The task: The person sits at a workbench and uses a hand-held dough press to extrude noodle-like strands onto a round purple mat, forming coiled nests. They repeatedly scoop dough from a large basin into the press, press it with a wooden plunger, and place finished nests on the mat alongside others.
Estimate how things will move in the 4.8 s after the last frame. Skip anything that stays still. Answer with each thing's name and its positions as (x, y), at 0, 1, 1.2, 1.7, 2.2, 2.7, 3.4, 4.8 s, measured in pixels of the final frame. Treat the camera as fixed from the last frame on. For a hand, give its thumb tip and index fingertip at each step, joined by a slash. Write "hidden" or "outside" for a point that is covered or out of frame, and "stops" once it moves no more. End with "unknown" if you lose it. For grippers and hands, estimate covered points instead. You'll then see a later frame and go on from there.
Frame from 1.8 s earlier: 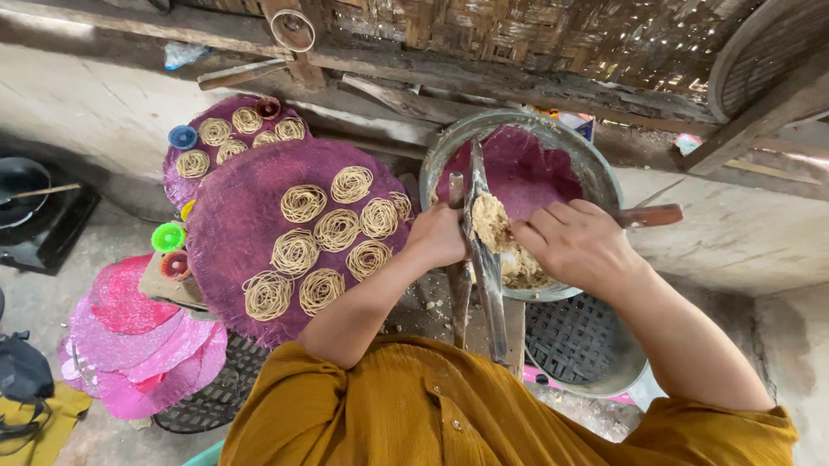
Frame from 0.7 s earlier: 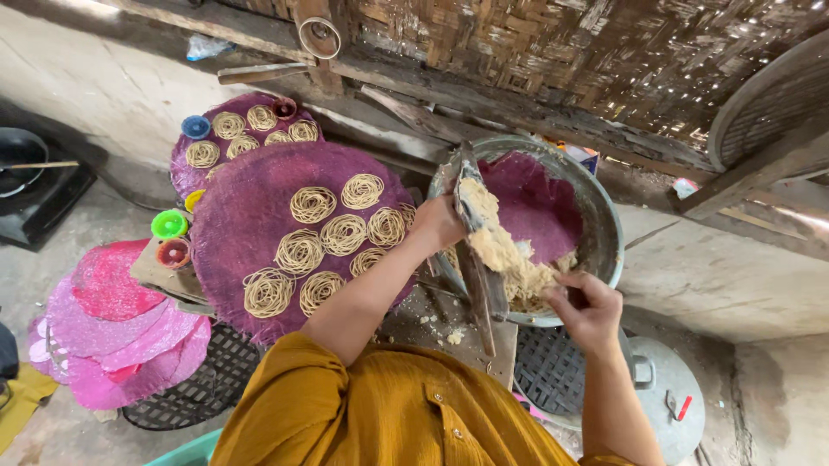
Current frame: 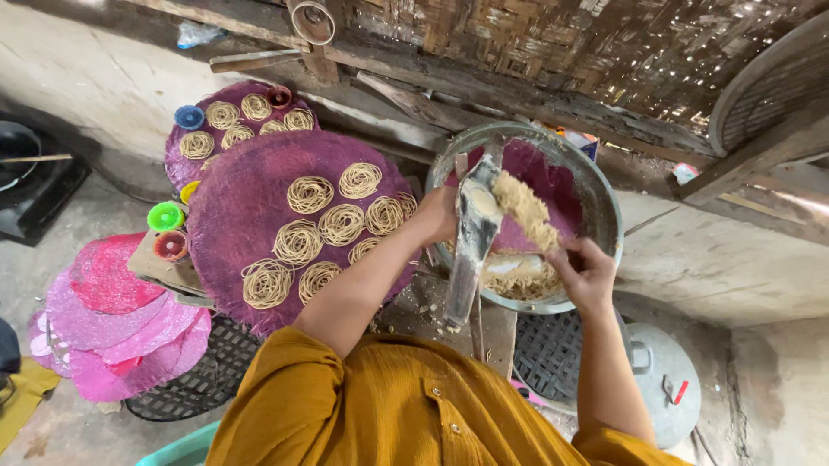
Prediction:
dough press barrel with dark wooden handles: (477, 214) (349, 254) (345, 247) (318, 203) (276, 218) (294, 209) (289, 188) (280, 241)
wooden plunger with white piston: (478, 272) (459, 215) (409, 213) (333, 173) (321, 157) (317, 184) (318, 176) (310, 242)
metal spatula with brown wooden handle: (554, 246) (567, 301) stops
left hand: (474, 220)/(467, 202) (365, 270)/(367, 238) (352, 267)/(345, 239) (322, 228)/(316, 193) (188, 145)/(183, 15) (180, 66)/(205, 76) (168, 47)/(191, 62) (181, 109)/(226, 100)
right hand: (555, 255)/(561, 247) (461, 261)/(448, 198) (416, 290)/(438, 201) (347, 273)/(351, 166) (411, 238)/(363, 255) (377, 239)/(384, 242) (392, 265)/(408, 251) (372, 312)/(388, 314)

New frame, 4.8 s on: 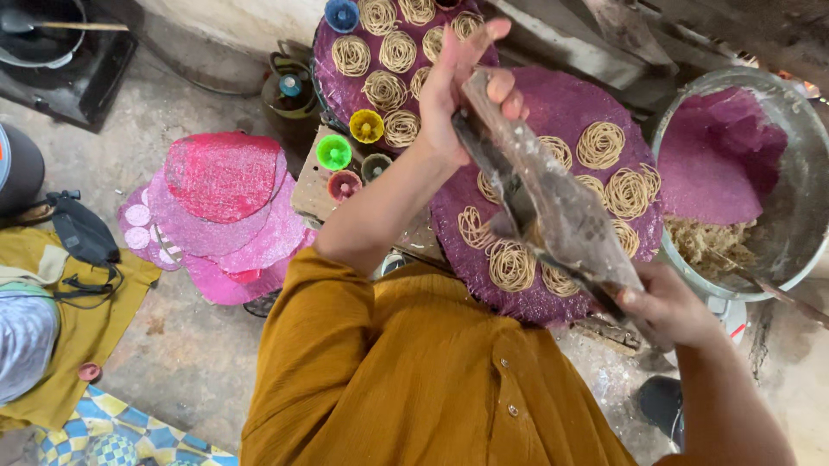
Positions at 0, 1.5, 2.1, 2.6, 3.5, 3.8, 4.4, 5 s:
dough press barrel with dark wooden handles: (521, 207) (509, 127) (487, 125) (472, 133) (688, 148) (763, 226) (743, 228) (802, 277)
wooden plunger with white piston: (567, 217) (540, 107) (510, 112) (498, 125) (736, 134) (807, 211) (780, 221) outside
left hand: (436, 24)/(499, 16) outside outside outside outside (543, 193)/(605, 179) (733, 236)/(729, 223) (761, 267)/(758, 261)
right hand: (620, 297)/(591, 283) (601, 177)/(574, 202) (576, 176)/(571, 174) (554, 189)/(554, 170) (719, 236)/(681, 232) (746, 282)/(736, 279) (764, 278)/(708, 257) outside

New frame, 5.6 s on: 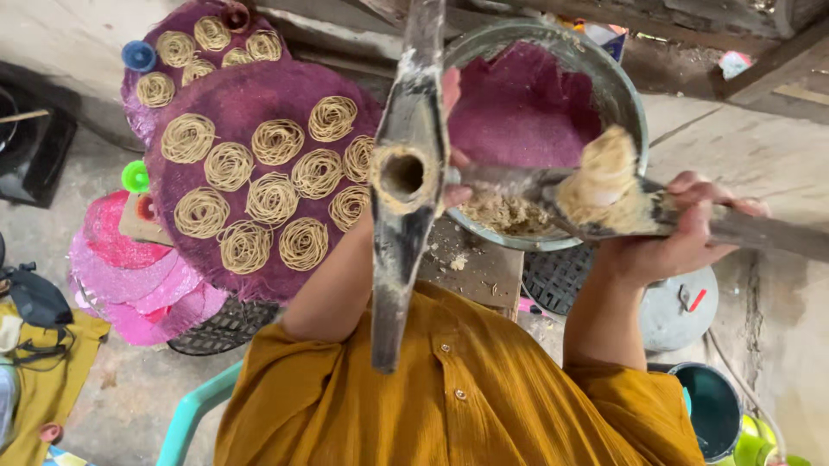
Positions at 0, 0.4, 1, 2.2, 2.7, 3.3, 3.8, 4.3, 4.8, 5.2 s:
dough press barrel with dark wooden handles: (405, 175) (357, 194) (336, 212) (481, 184) (467, 122) (503, 150) (486, 143) (483, 134) (486, 126) (498, 130)
wooden plunger with white piston: (615, 203) (526, 187) (440, 204) (461, 204) (459, 187) (472, 183) (472, 182) (466, 177) (496, 173) (486, 182)
metal spatula with brown wooden handle: (600, 236) (600, 236) (588, 213) (662, 124) (694, 122) (626, 123) (672, 119) (641, 134) (574, 174) (583, 173)
left hand: (466, 188)/(452, 139) (429, 209)/(414, 186) (363, 202)/(372, 181) (482, 159)/(489, 143) (473, 113)/(471, 100) (486, 135)/(488, 120) (477, 122)/(478, 106) (468, 127)/(465, 105) (483, 111)/(476, 97) (491, 107)/(488, 90)
right hand: (698, 203)/(746, 200) (551, 222)/(560, 200) (566, 206)/(568, 208) (631, 153)/(641, 122) (668, 123)/(698, 122) (561, 146)/(576, 129) (635, 120)/(659, 119) (619, 138)/(628, 127) (572, 179)/(574, 173) (568, 174)/(585, 167)

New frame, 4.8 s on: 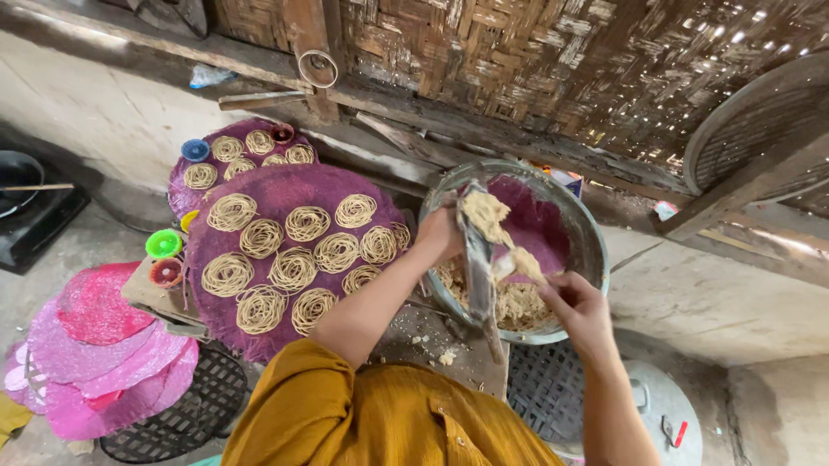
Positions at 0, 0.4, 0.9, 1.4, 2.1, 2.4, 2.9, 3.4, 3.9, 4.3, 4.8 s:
dough press barrel with dark wooden handles: (475, 239) (485, 243) (490, 244) (469, 236) (463, 214) (436, 187) (424, 177) (475, 261) (470, 268) (461, 262) (466, 273)
wooden plunger with white piston: (482, 278) (474, 284) (475, 285) (474, 296) (481, 301) (478, 288) (490, 235) (505, 207) (502, 200) (493, 188) (506, 195)
metal spatula with brown wooden handle: (547, 282) (554, 280) (549, 282) (536, 291) (571, 284) (554, 293) (539, 308) (503, 291) (505, 281) (507, 280) (497, 278)
left hand: (474, 228)/(468, 217) (480, 225)/(478, 213) (481, 233)/(479, 223) (469, 209)/(466, 199) (478, 247)/(496, 227) (455, 221)/(473, 202) (448, 188)/(461, 168) (472, 236)/(475, 210) (478, 247)/(474, 222) (469, 238)/(460, 205) (475, 245)/(471, 220)
right hand: (545, 286)/(547, 282) (542, 281)/(555, 276) (540, 284)/(551, 278) (538, 290)/(546, 285) (566, 280)/(575, 269) (550, 291)/(557, 282) (542, 311)/(550, 310) (509, 296)/(514, 295) (510, 288)/(516, 285) (515, 289)/(520, 285) (503, 285)/(509, 281)

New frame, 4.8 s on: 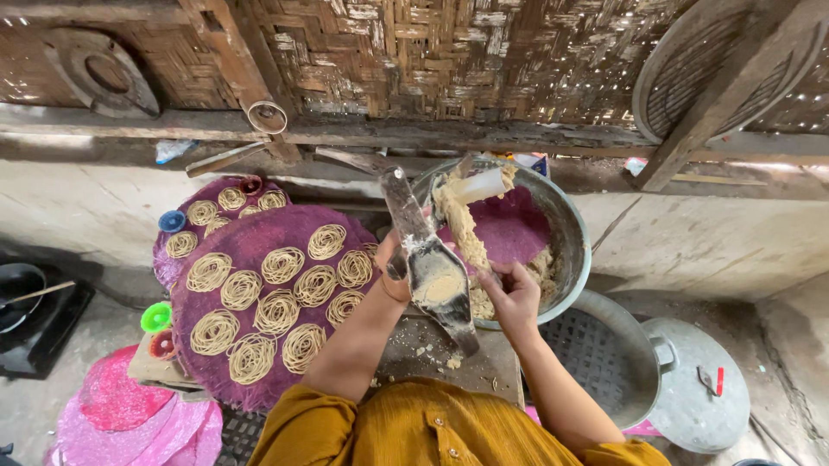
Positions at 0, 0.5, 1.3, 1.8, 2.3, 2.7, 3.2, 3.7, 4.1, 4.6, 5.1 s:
dough press barrel with dark wooden handles: (435, 276) (343, 248) (422, 262) (415, 247) (241, 360) outside (192, 425) (216, 407) (220, 407) (349, 291) (428, 331)
wooden plunger with white piston: (453, 193) (391, 182) (518, 236) (460, 233) (237, 344) outside (130, 462) (154, 440) (159, 437) (370, 259) (469, 233)
metal spatula with brown wooden handle: (487, 272) (548, 302) stops
large round purple mat with noodle nests: (276, 304) (276, 304) (276, 304) (276, 304) (276, 304) (295, 295) (314, 300) (314, 303) (318, 300) (295, 305) (295, 305)
left hand: (438, 247)/(427, 225) (369, 216)/(356, 197) (432, 269)/(428, 220) (409, 257)/(397, 225) (252, 347)/(238, 324) (173, 436)/(141, 430) (231, 410)/(203, 395) (252, 400)/(227, 382) (260, 392)/(238, 374) (358, 294)/(311, 268) (336, 274)/(332, 158)
right hand: (483, 277)/(489, 272) (526, 293)/(535, 286) (515, 273)/(514, 208) (453, 293)/(473, 216) (377, 201)/(376, 175) (370, 233)/(368, 238) (422, 332)/(415, 336) (424, 267)/(416, 278) (420, 322)/(415, 327) (431, 332)/(383, 315) (583, 308)/(486, 354)

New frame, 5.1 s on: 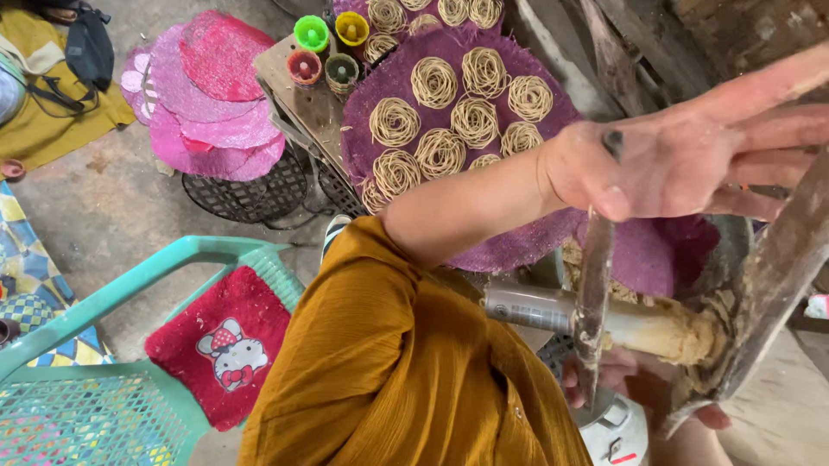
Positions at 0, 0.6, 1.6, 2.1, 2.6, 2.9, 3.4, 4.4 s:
dough press barrel with dark wooden handles: (589, 311) (547, 247) (543, 263) (598, 262) (597, 237) (590, 227) (578, 224) (640, 268)
wooden plunger with white piston: (764, 291) (612, 244) (598, 276) (657, 271) (648, 247) (635, 232) (612, 235) (638, 248)
left hand: (609, 204)/(789, 81) (557, 41)/(597, 75) (533, 79)/(559, 121) (635, 59)/(694, 69) (619, 26)/(667, 38) outside/(656, 43) (583, 9)/(639, 24) (233, 106)/(250, 88)
right hand: (729, 421)/(578, 348) (642, 343)/(569, 288) (624, 385)/(580, 337) (663, 375)/(620, 324) (665, 332)/(626, 307) (641, 330)/(617, 312) (621, 329)/(601, 307) (621, 312)/(657, 304)

